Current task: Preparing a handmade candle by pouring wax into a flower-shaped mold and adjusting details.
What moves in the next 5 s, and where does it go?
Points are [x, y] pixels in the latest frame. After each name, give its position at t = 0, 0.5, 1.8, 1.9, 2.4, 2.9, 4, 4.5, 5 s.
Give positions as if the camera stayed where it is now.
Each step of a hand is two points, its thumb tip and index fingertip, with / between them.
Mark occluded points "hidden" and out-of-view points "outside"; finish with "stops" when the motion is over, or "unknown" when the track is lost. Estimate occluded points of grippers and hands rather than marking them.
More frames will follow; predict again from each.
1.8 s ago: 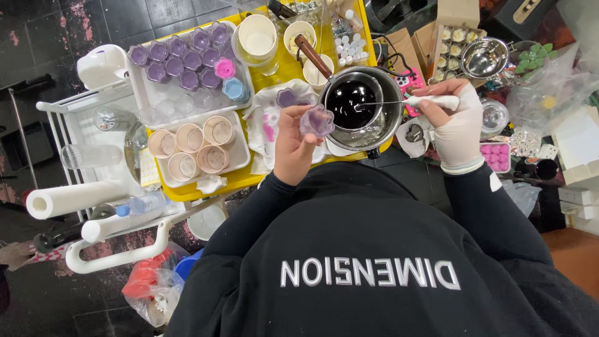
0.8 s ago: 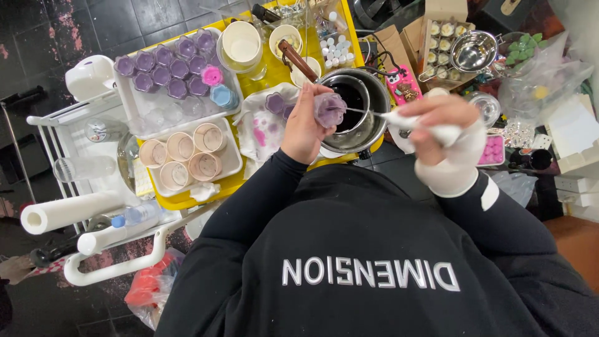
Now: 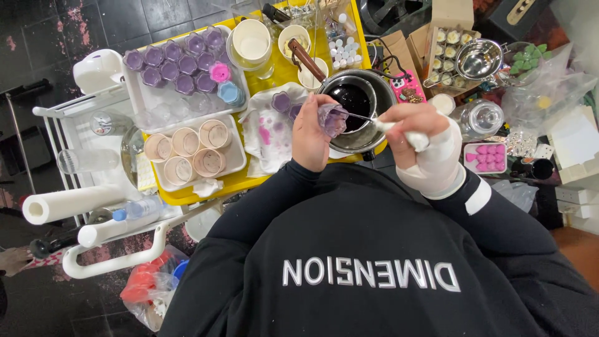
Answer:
translucent purple flower mold: [333, 119] [328, 117] [301, 121] [301, 126] [302, 129] [307, 128] [316, 128] [317, 118] [321, 113]
white-handled metal spatula: [382, 125] [388, 114] [394, 109] [388, 117] [393, 115] [404, 111] [358, 156] [352, 149] [357, 148]
left hand: [309, 98]/[331, 104] [303, 100]/[325, 100] [270, 105]/[296, 105] [272, 109]/[297, 110] [279, 110]/[296, 111] [283, 109]/[302, 111] [297, 104]/[318, 107] [287, 91]/[320, 96] [294, 84]/[320, 93]
right hand: [388, 131]/[403, 123] [413, 106]/[421, 106] [402, 114]/[412, 107] [384, 129]/[392, 123] [403, 129]/[412, 124] [424, 110]/[431, 104] [363, 188]/[375, 177] [350, 185]/[361, 175] [359, 177]/[370, 169]

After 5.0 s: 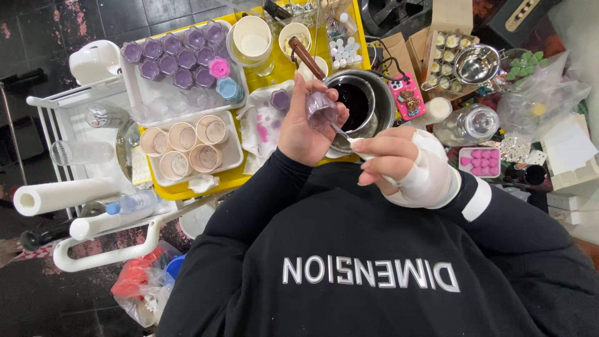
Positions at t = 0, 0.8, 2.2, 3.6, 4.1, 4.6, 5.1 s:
translucent purple flower mold: [321, 110] [334, 109] [329, 60] [296, 82] [290, 82] [303, 75] [328, 70]
white-handled metal spatula: [356, 143] [377, 142] [351, 95] [366, 103] [387, 91] [409, 89] [370, 92]
left hand: [295, 79]/[320, 89] [303, 82]/[332, 90] [315, 21]/[329, 43] [270, 53]/[295, 63] [260, 52]/[285, 61] [282, 54]/[299, 55] [309, 43]/[330, 44]
right hand: [357, 173]/[369, 164] [379, 178]/[393, 164] [347, 123]/[359, 113] [371, 119]/[382, 111] [418, 100]/[425, 93] [452, 87]/[448, 92] [379, 111]/[400, 105]

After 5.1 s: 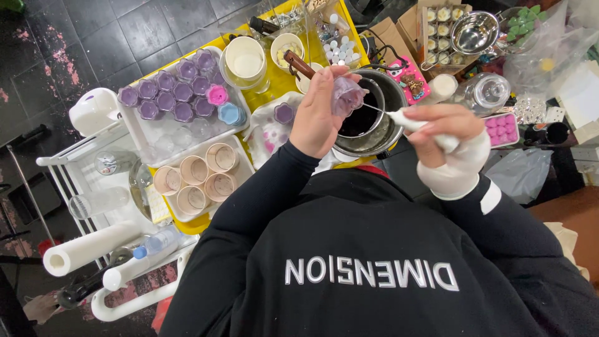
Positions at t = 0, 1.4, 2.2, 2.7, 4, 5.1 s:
white-handled metal spatula: [398, 117] [377, 141] [376, 142] [389, 140] [428, 111] [408, 127]
left hand: [324, 75]/[344, 71] [330, 72]/[346, 84] [340, 71]/[353, 83] [341, 70]/[352, 80] [317, 63]/[340, 74] [321, 67]/[343, 77]
right hand: [411, 133]/[432, 126] [375, 181]/[391, 165] [372, 182]/[386, 167] [387, 158]/[400, 151] [467, 107]/[479, 103] [418, 154]/[434, 138]

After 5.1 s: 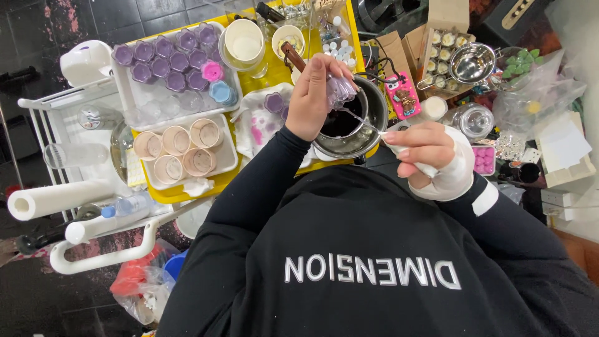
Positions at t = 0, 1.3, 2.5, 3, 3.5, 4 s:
translucent purple flower mold: [340, 91] [301, 99] [331, 101] [327, 102] [326, 100] [327, 94]
white-handled metal spatula: [387, 137] [392, 111] [361, 134] [357, 129] [359, 131] [358, 135]
left hand: [316, 61]/[336, 76] [273, 70]/[305, 78] [311, 74]/[328, 79] [307, 74]/[324, 80] [309, 73]/[326, 83] [312, 64]/[326, 74]
right hand: [392, 165]/[409, 152] [415, 110]/[419, 105] [359, 166]/[371, 154] [357, 154]/[371, 147] [356, 161]/[372, 156] [355, 166]/[370, 159]

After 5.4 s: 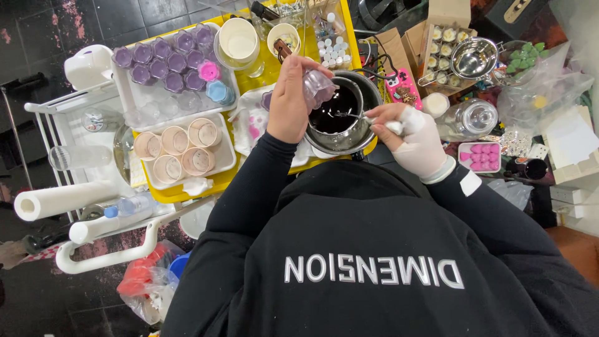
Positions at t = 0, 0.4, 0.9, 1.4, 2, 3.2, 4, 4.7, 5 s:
translucent purple flower mold: [318, 88] [305, 83] [315, 83] [325, 88] [330, 87] [343, 88] [329, 82] stops
white-handled metal spatula: [370, 120] [392, 98] [394, 98] [358, 128] [359, 118] [374, 133] [373, 118] [373, 129] [375, 112]
left hand: [293, 62]/[314, 67] [281, 64]/[299, 65] [296, 62]/[307, 65] [300, 61]/[324, 67] [311, 62]/[331, 70] [336, 65]/[344, 71] [297, 57]/[327, 63] [291, 56]/[319, 63] [292, 59]/[321, 63]
right hand: [374, 128]/[379, 123] [420, 89]/[424, 90] [431, 95]/[435, 91] [357, 167]/[370, 150] [357, 152]/[373, 141] [372, 151]/[386, 146] [371, 141]/[390, 136] [379, 148]/[397, 145] [384, 126]/[400, 122]

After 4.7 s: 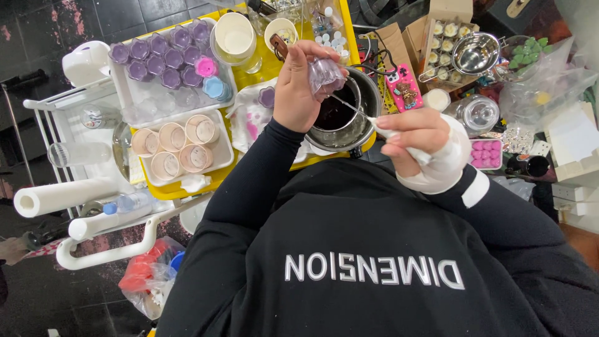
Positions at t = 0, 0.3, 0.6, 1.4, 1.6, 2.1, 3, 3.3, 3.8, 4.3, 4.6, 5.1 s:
translucent purple flower mold: [326, 79] [329, 80] [327, 80] [326, 82] [326, 82] [322, 84] [316, 84] [326, 83] [332, 82] [336, 81] [337, 81] [341, 84]
white-handled metal spatula: [376, 123] [378, 105] [383, 112] [377, 113] [369, 113] [365, 125] [375, 118] [353, 111] [368, 129] [375, 119] stops
left hand: [292, 49]/[320, 56] [294, 52]/[323, 56] [291, 52]/[321, 57] [292, 54]/[321, 60] [292, 53]/[321, 60] [289, 55]/[319, 61] [282, 50]/[315, 61] [293, 46]/[329, 65] [309, 45]/[335, 67] [316, 50]/[339, 67] [318, 51]/[340, 67] [327, 55]/[343, 68]
right hand: [382, 142]/[400, 138] [386, 120]/[403, 115] [395, 129]/[411, 124] [389, 130]/[405, 125] [374, 133]/[390, 129] [370, 147]/[387, 140] [385, 136]/[404, 129] [352, 142]/[366, 131] [369, 159]/[386, 149] [378, 133]/[392, 130] [376, 135]/[391, 131] [375, 139]/[391, 134]

